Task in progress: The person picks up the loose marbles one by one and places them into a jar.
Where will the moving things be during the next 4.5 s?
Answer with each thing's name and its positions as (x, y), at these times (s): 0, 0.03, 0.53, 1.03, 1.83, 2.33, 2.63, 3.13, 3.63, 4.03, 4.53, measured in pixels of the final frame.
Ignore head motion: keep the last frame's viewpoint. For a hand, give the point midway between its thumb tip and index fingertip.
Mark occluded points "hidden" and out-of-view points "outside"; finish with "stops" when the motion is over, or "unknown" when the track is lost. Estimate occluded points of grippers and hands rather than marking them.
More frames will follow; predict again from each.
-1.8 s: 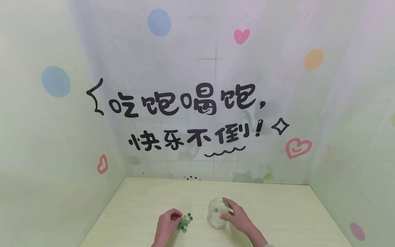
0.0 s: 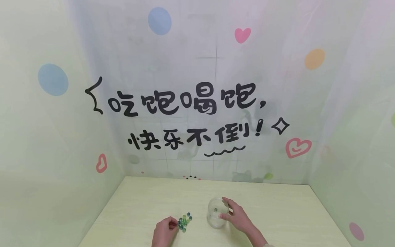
light green glass marble: (178, 226) (178, 226) (178, 225) (178, 225) (177, 224) (178, 222) (180, 220) (183, 217) (186, 215) (190, 212) (195, 210)
left hand: (173, 225) (173, 225) (173, 225) (173, 225) (172, 224) (173, 222) (174, 220) (177, 217) (181, 215) (185, 212) (190, 210)

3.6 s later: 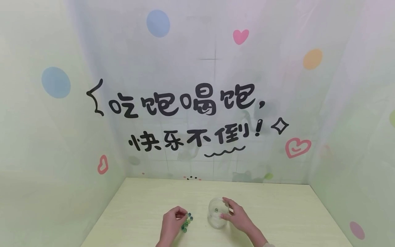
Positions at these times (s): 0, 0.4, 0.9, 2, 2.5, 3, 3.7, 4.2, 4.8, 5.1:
light green glass marble: (187, 215) (191, 212) (196, 210) (204, 208) (207, 208) (210, 207) (213, 207) (216, 208) (216, 208) hidden
left hand: (182, 215) (186, 213) (191, 210) (199, 208) (203, 207) (205, 207) (208, 207) stops

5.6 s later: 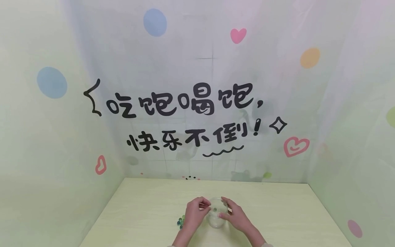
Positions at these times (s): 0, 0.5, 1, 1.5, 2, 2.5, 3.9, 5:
left hand: (205, 206) (199, 207) (194, 208) (188, 208) (181, 208) (178, 211) (172, 220) (172, 222)

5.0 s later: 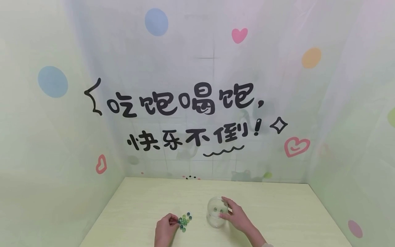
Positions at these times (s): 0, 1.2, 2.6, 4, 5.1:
dark green glass marble: (179, 222) (178, 221) (181, 216) (188, 208) (199, 202)
left hand: (173, 222) (172, 220) (175, 216) (183, 207) (193, 201)

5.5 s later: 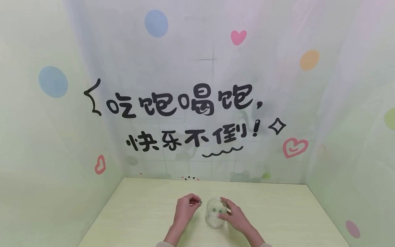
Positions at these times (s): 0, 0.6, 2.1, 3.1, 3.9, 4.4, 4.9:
dark green glass marble: (201, 202) (205, 203) (212, 206) hidden hidden hidden hidden
left hand: (195, 202) (200, 202) (206, 206) (205, 206) (195, 204) (186, 206) (181, 209)

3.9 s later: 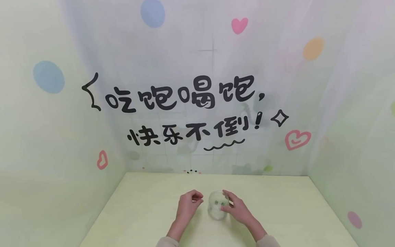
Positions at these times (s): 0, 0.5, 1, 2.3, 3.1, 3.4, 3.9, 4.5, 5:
left hand: (197, 198) (188, 200) (184, 202) (174, 207) (174, 209) (175, 211) stops

